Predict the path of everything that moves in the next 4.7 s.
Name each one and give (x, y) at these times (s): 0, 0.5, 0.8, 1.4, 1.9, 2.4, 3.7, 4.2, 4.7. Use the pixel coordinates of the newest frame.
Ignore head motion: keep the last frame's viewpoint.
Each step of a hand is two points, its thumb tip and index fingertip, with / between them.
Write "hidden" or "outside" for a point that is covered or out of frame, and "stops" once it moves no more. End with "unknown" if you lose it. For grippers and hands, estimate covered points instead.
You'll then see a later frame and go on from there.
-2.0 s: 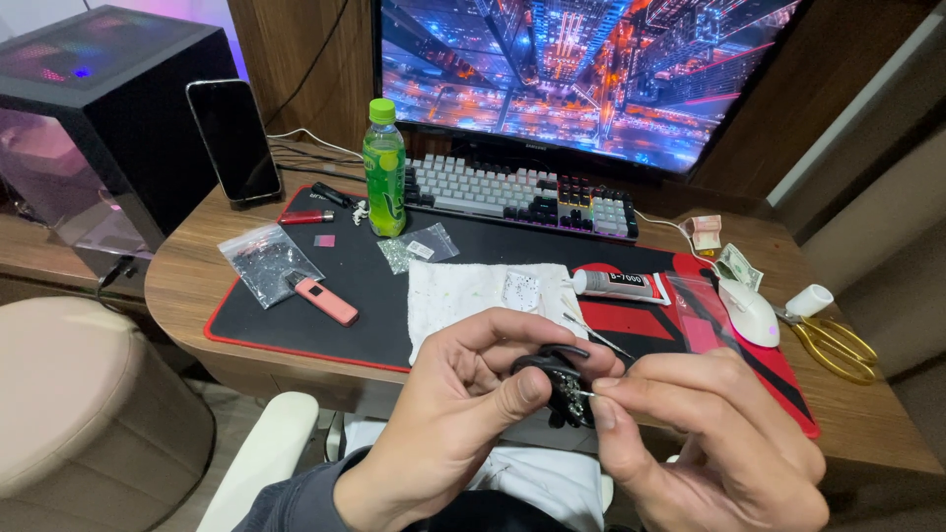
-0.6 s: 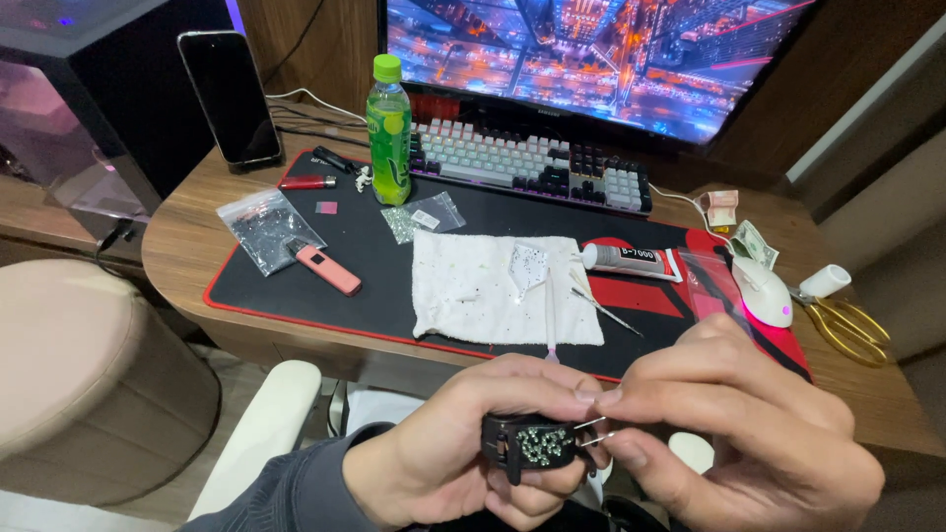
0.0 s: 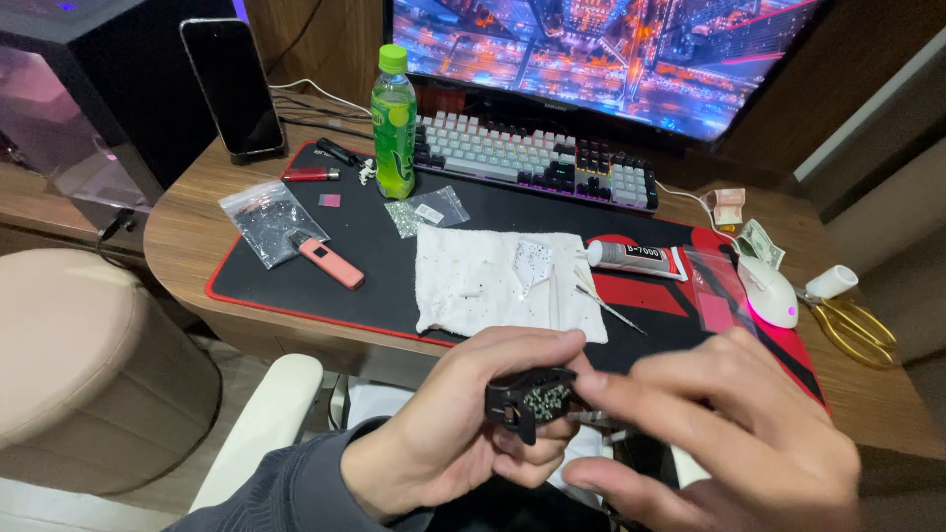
black rhinestone-studded clip: (532, 400) (533, 380) (561, 356) (578, 375) stops
small metal tweezers: (603, 421) (572, 388) (613, 375) (633, 371) (631, 382) (624, 388) (629, 387) (621, 382) (622, 376)
left hand: (584, 334)/(568, 385) (490, 282)/(601, 366) (549, 348)/(612, 353) (551, 354)/(596, 366) (554, 359)/(597, 369) (552, 349)/(590, 368) (550, 390)/(590, 353) stops
right hand: (577, 468)/(597, 376) (541, 397)/(564, 360) (575, 366)/(604, 328) (637, 370)/(658, 351) (633, 380)/(653, 363) (633, 389)/(648, 370) (633, 379)/(642, 378) stops

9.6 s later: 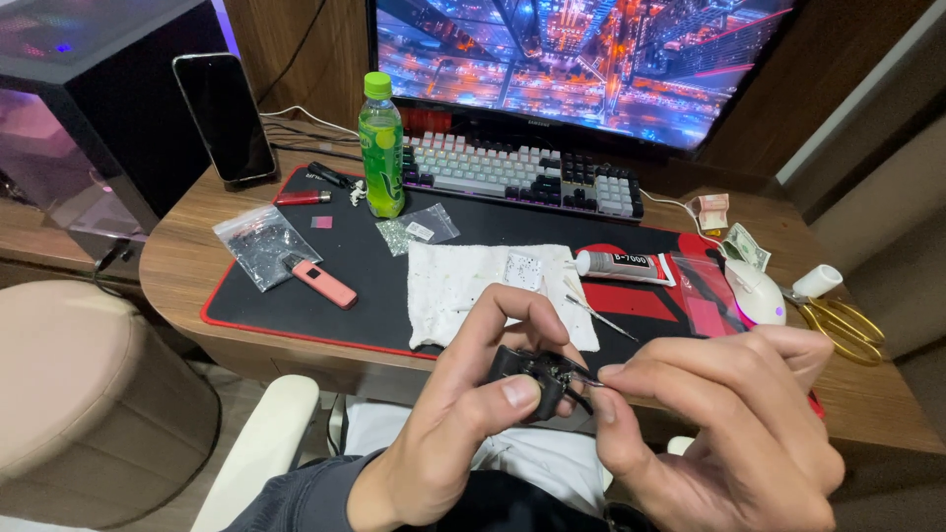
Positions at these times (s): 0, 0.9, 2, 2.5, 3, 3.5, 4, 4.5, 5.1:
black rhinestone-studded clip: (542, 375) (546, 381) (549, 379) (544, 380) (544, 381) (547, 386) (547, 388) stops
left hand: (529, 385)/(554, 345) (536, 394)/(559, 343) (530, 365)/(564, 354) (521, 359)/(564, 358) (522, 363)/(566, 359) (524, 368)/(569, 363) (523, 370)/(570, 361) (527, 371)/(572, 360) (529, 365)/(568, 363)

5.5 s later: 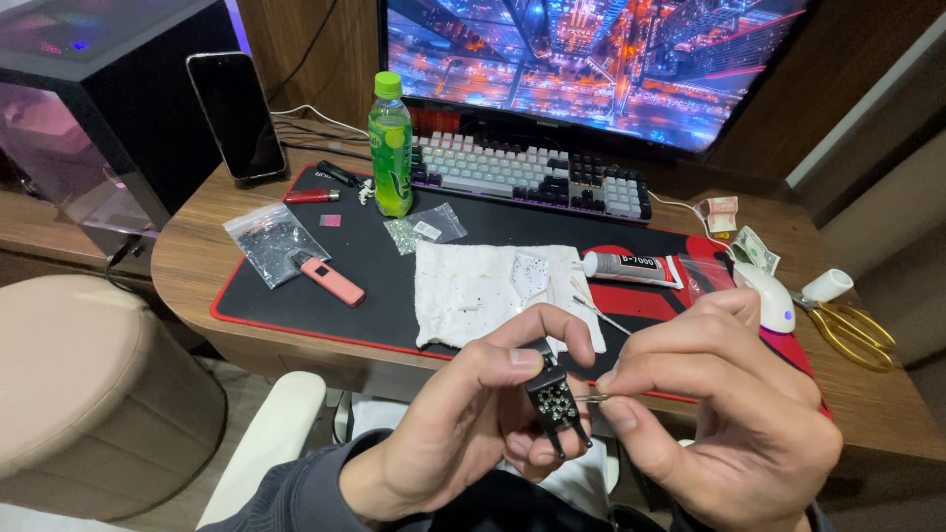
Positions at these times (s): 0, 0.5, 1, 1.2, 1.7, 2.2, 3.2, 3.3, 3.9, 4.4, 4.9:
black rhinestone-studded clip: (553, 399) (552, 399) (552, 400) (551, 399) (550, 399) (551, 395) (549, 356) (554, 370) (555, 395) stops
small metal tweezers: (596, 398) (593, 402) (592, 392) (604, 393) (590, 403) (592, 395) (618, 387) (614, 393) (611, 407) stops
left hand: (540, 363)/(578, 362) (539, 360)/(578, 361) (540, 368)/(580, 362) (538, 364)/(578, 360) (536, 364)/(577, 361) (539, 360)/(571, 365) (528, 327)/(569, 342) (535, 336)/(569, 360) (532, 360)/(571, 384) stops
right hand: (609, 387)/(613, 385) (605, 395)/(611, 388) (601, 386)/(614, 385) (617, 380)/(629, 375) (594, 397)/(607, 387) (601, 385)/(612, 381) (619, 383)/(631, 352) (624, 386)/(634, 367) (624, 404)/(633, 385) (620, 404)/(631, 384) (620, 399)/(628, 391)

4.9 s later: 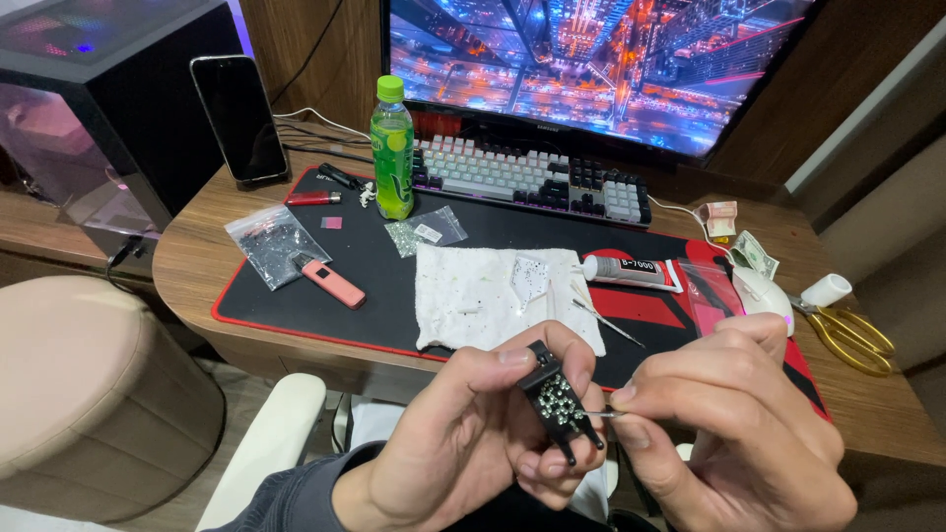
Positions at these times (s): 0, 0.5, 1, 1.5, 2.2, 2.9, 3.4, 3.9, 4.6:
black rhinestone-studded clip: (554, 399) (554, 399) (551, 399) (549, 377) (547, 370) stops
small metal tweezers: (609, 414) (613, 413) (607, 396) (607, 399) (610, 397) (605, 398) (614, 395) (602, 395) (602, 396)
left hand: (535, 364)/(573, 389) (532, 364)/(570, 388) (531, 364)/(564, 388) (530, 335)/(571, 370) (523, 319)/(570, 370) stops
right hand: (622, 404)/(630, 396) (626, 411)/(634, 388) (621, 384)/(630, 380) (604, 404)/(608, 380) (609, 407)/(599, 383) (603, 409)/(591, 385) (607, 402)/(595, 384) (601, 407)/(590, 384) (596, 407)/(589, 385)

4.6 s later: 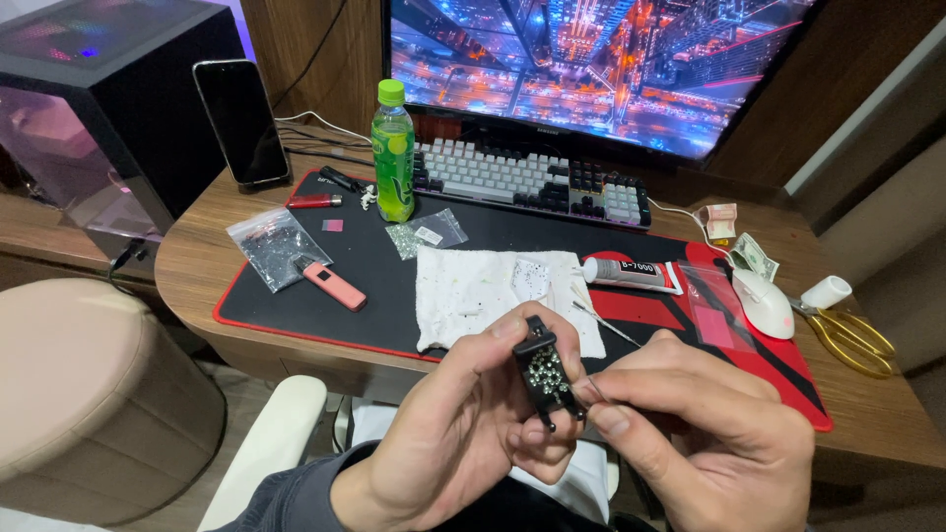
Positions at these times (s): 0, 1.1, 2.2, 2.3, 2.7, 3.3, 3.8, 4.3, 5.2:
small metal tweezers: (602, 398) (598, 382) (599, 374) (590, 375) (615, 369) (595, 385) (587, 388) stops
left hand: (522, 327)/(564, 369) (515, 325)/(559, 359) (509, 319)/(553, 356) (511, 319)/(552, 352) (512, 323)/(557, 355) (521, 330)/(564, 367) (525, 332)/(564, 370) stops
right hand: (596, 408)/(588, 386) (600, 401)/(581, 375) (602, 396)/(583, 365) (613, 397)/(608, 358) (633, 365)/(624, 348) (594, 391)/(611, 365) (592, 389)/(609, 375) stops

